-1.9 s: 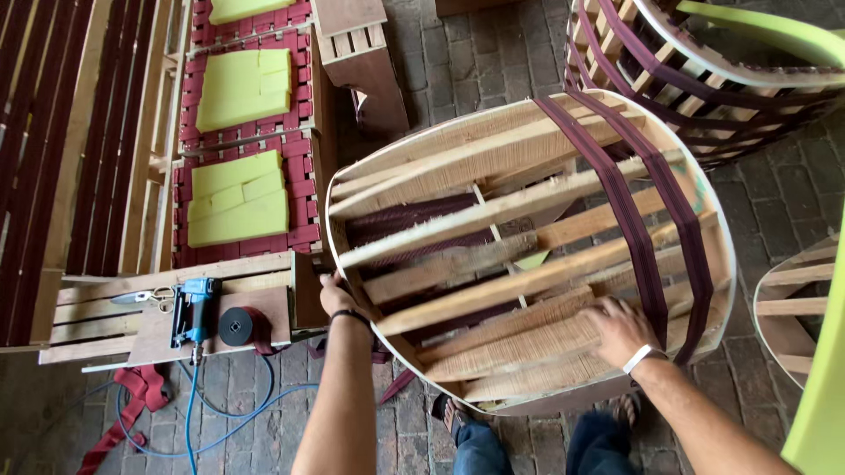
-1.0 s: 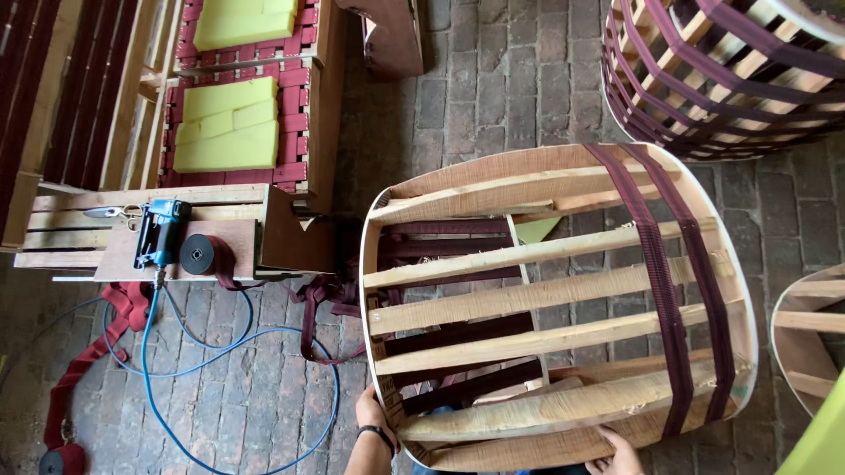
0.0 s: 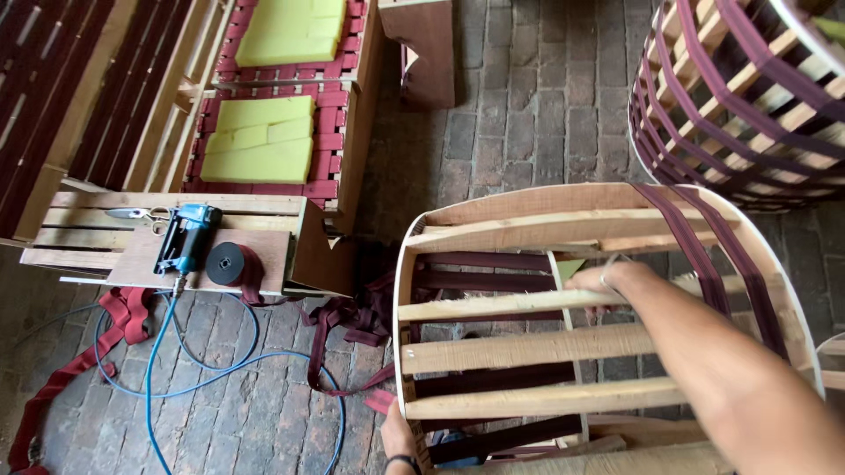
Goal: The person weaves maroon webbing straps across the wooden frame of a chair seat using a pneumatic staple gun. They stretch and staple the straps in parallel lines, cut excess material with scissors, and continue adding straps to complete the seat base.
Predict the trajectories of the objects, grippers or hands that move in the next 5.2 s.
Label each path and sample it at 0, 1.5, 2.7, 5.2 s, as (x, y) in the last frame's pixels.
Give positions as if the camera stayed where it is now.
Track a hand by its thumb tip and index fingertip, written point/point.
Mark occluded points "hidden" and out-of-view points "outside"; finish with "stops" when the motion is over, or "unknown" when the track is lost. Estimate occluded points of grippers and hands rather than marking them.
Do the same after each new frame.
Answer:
curved wooden slatted chair frame: (601, 336) (640, 227) (629, 226) (543, 185)
blue pneumatic staple gun: (189, 237) (189, 237) (189, 237) (241, 233)
long maroon webbing strap: (330, 346) (330, 346) (375, 325) (244, 258)
left hand: (395, 394)/(412, 400) (436, 373)/(448, 358) (419, 317)/(428, 318) (269, 293)/(263, 287)
right hand: (567, 290)/(580, 310) (604, 342)/(590, 363) (545, 308)/(548, 262) (551, 144)/(557, 137)

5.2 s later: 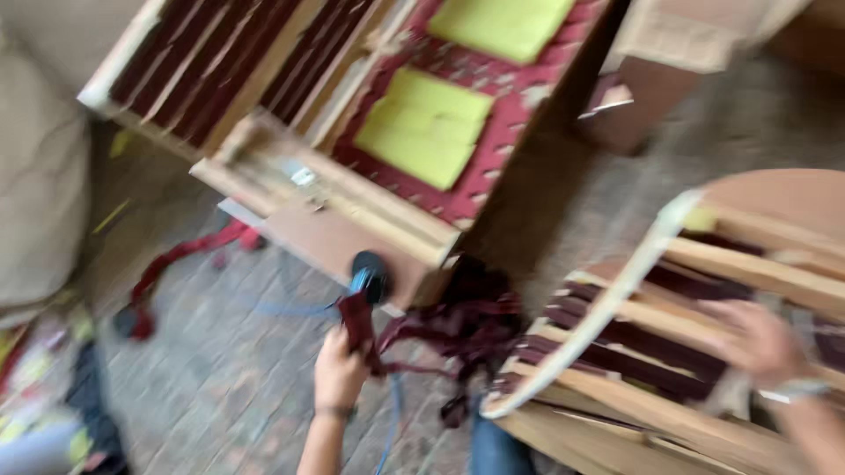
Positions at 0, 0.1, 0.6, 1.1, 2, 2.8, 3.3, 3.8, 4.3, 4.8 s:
curved wooden slatted chair frame: (700, 330) (730, 344) (768, 397) stops
blue pneumatic staple gun: (366, 288) (399, 336) outside outside outside outside outside outside outside outside
long maroon webbing strap: (363, 332) (379, 366) outside outside outside outside (802, 431) (724, 455) outside outside
left hand: (364, 344)/(360, 334) (397, 395)/(399, 386) outside outside outside outside outside outside outside outside
right hand: (773, 342)/(785, 335) (693, 365)/(697, 356) outside/(830, 474) outside outside outside outside outside outside outside

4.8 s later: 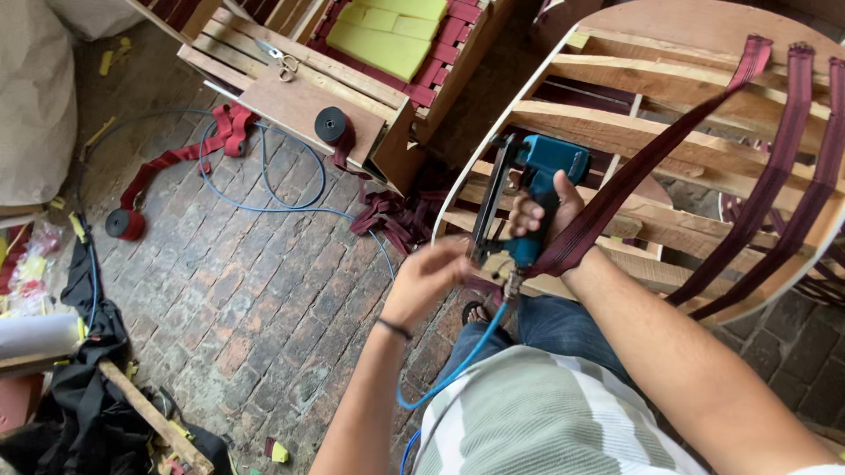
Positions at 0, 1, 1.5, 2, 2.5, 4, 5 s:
curved wooden slatted chair frame: (660, 165) (660, 165) (660, 165) (660, 165) (660, 165) (627, 143) (659, 14)
blue pneumatic staple gun: (528, 195) (706, 229) (738, 263) (734, 258) (735, 264) (810, 177) outside
long maroon webbing strap: (621, 191) (710, 156) (678, 175) (683, 187) (657, 203) (691, 152) (693, 33)
left hand: (466, 265)/(469, 253) (666, 217)/(646, 233) (711, 160)/(694, 173) (660, 277)/(658, 291) (621, 311)/(620, 323) (665, 252)/(671, 270) (710, 49)/(706, 78)
right hand: (563, 173)/(528, 198) (716, 222)/(697, 227) (719, 253)/(720, 262) (711, 253)/(723, 258) (711, 251)/(725, 257) (790, 184)/(791, 199) outside

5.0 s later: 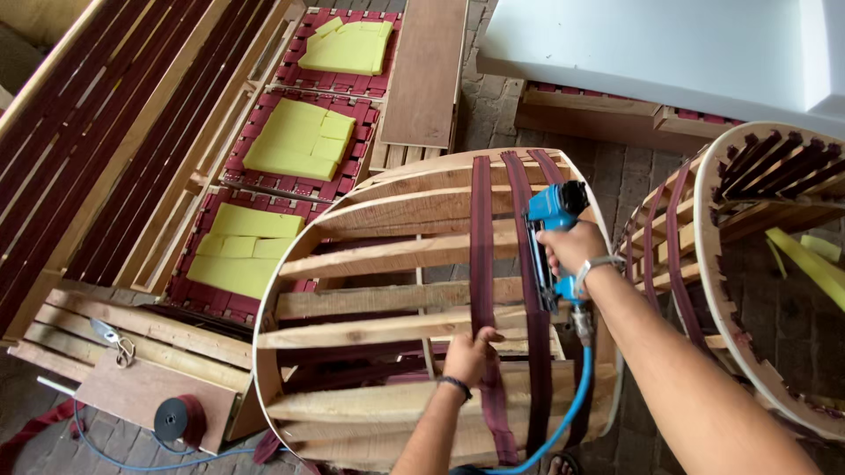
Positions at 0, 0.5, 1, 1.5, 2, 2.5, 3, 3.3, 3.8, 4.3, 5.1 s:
curved wooden slatted chair frame: (436, 310) (445, 295) (455, 300) (455, 300) (455, 300) (455, 300) (455, 300) (455, 300) (449, 275) (435, 278) (427, 275)
blue pneumatic staple gun: (557, 237) (536, 276) (529, 269) (550, 419) (523, 464) (508, 463) (544, 407) (529, 357) (525, 354) (525, 243) (524, 175)
long maroon webbing strap: (483, 290) (498, 293) (490, 291) (487, 287) (497, 297) (499, 298) (497, 287) (509, 274) stops
left hand: (491, 324)/(501, 340) (502, 341)/(509, 362) (499, 412)/(499, 442) (499, 411)/(485, 435) (500, 421)/(487, 426) (502, 417)/(507, 419) (491, 429)/(478, 430) (452, 308)/(442, 320) (452, 272)/(447, 284) stops
right hand: (539, 234)/(547, 242) (522, 275)/(528, 286) (518, 270)/(523, 279) (533, 439)/(538, 443) outside/(520, 471) outside/(514, 454) (529, 430)/(536, 435) (515, 379)/(519, 388) (506, 366)/(508, 354) (507, 244)/(508, 247) (508, 177)/(511, 179)

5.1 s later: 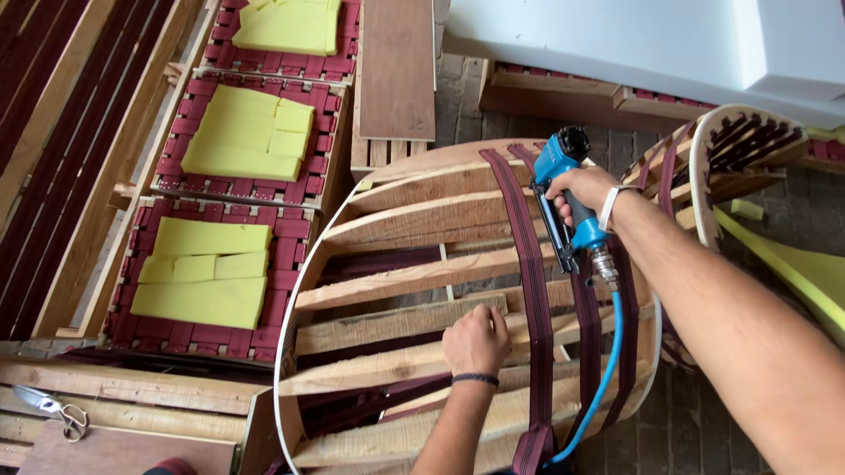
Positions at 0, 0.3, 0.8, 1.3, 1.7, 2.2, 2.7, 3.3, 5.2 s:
curved wooden slatted chair frame: (469, 310) (464, 302) (462, 296) (458, 288) (465, 290) (478, 319) (501, 382) (545, 391) (432, 297)
blue pneumatic staple gun: (568, 191) (549, 185) (538, 138) (525, 151) (517, 150) (642, 253) (627, 373) (497, 405) (130, 425)
left hand: (495, 307)/(490, 323) (492, 306)/(486, 322) (491, 315)/(484, 332) (488, 315)/(482, 334) (490, 313)/(484, 331) (500, 307)/(493, 320) (509, 419)/(504, 412) outside/(456, 452) (287, 381)/(270, 375)
right hand: (549, 193)/(552, 196) (532, 185)/(535, 190) (520, 139)/(522, 143) (510, 150)/(513, 153) (501, 151)/(505, 154) (617, 254)/(619, 237) (619, 375)/(606, 350) (485, 421)/(464, 392) (468, 249)/(473, 196)

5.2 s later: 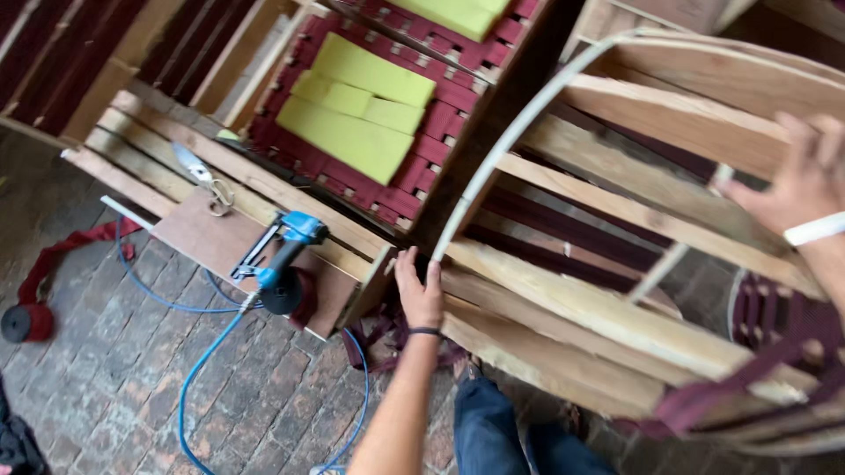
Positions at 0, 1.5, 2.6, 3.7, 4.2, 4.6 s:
curved wooden slatted chair frame: (654, 237) (667, 292) (639, 352) (615, 350) (628, 344) (628, 344)
long maroon webbing strap: (733, 383) (733, 383) (733, 383) (733, 383) (701, 379) (711, 380)
left hand: (440, 264)/(419, 250) (550, 414)/(558, 385) (627, 392)/(617, 379) (567, 466)/(571, 441) outside outside
right hand: (725, 194)/(788, 122) (743, 426)/(745, 407) (741, 329)/(747, 318) outside outside outside

